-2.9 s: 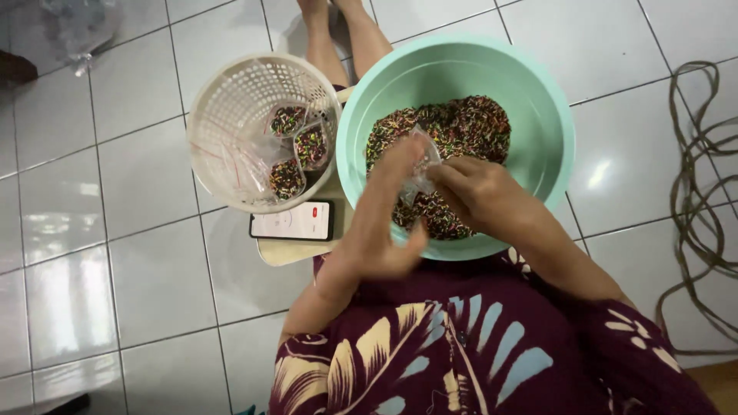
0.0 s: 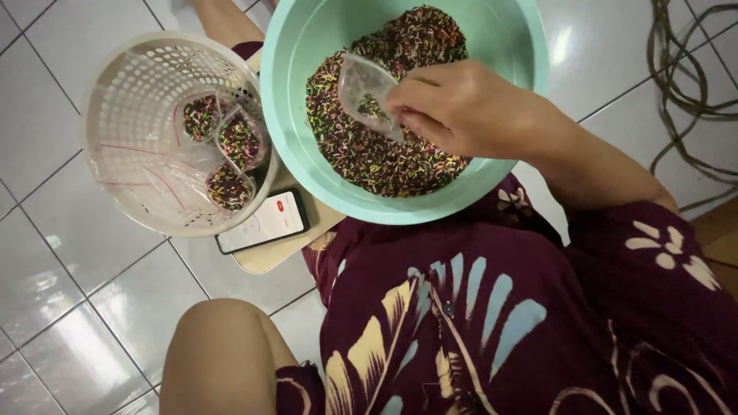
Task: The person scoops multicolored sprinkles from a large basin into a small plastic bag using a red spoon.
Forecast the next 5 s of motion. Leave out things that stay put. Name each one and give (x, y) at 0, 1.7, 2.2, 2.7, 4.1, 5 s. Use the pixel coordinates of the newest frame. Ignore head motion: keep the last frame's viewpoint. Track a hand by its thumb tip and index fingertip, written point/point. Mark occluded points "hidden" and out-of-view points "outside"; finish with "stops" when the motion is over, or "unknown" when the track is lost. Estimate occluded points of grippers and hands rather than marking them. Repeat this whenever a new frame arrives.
small clear plastic bag: (369, 96) (376, 106) (387, 99) (371, 124) stops
red plastic spoon: hidden (417, 125) (451, 76) (448, 81) (469, 56) (467, 96)
right hand: (403, 111)/(398, 113) (405, 129)/(399, 129) (436, 89)/(424, 79) (442, 81)/(435, 83) (479, 27)/(470, 37) (460, 96)/(451, 98)

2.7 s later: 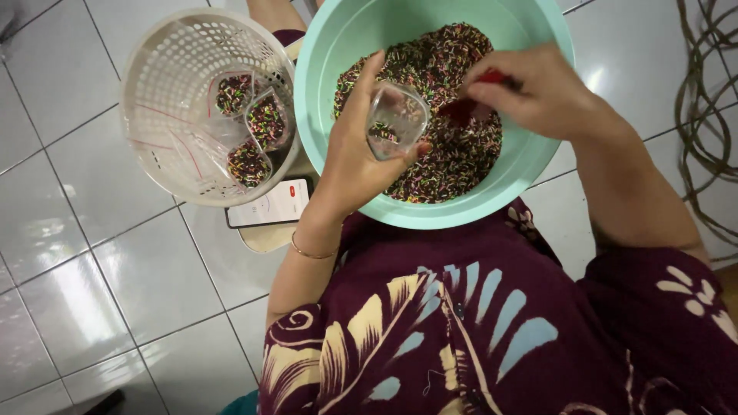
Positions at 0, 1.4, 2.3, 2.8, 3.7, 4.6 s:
red plastic spoon: (475, 93) (499, 72) (491, 111) (515, 64) (480, 90) (443, 50)
left hand: (428, 143)/(380, 54) (422, 146)/(369, 61) (426, 145)/(370, 58) (426, 145)/(374, 60) (422, 142)/(368, 57) (416, 136)/(363, 59)
right hand: (469, 92)/(462, 93) (514, 46)/(504, 54) (484, 110)/(475, 110) (558, 28)/(548, 41) (487, 76)/(474, 80) (443, 44)/(434, 47)

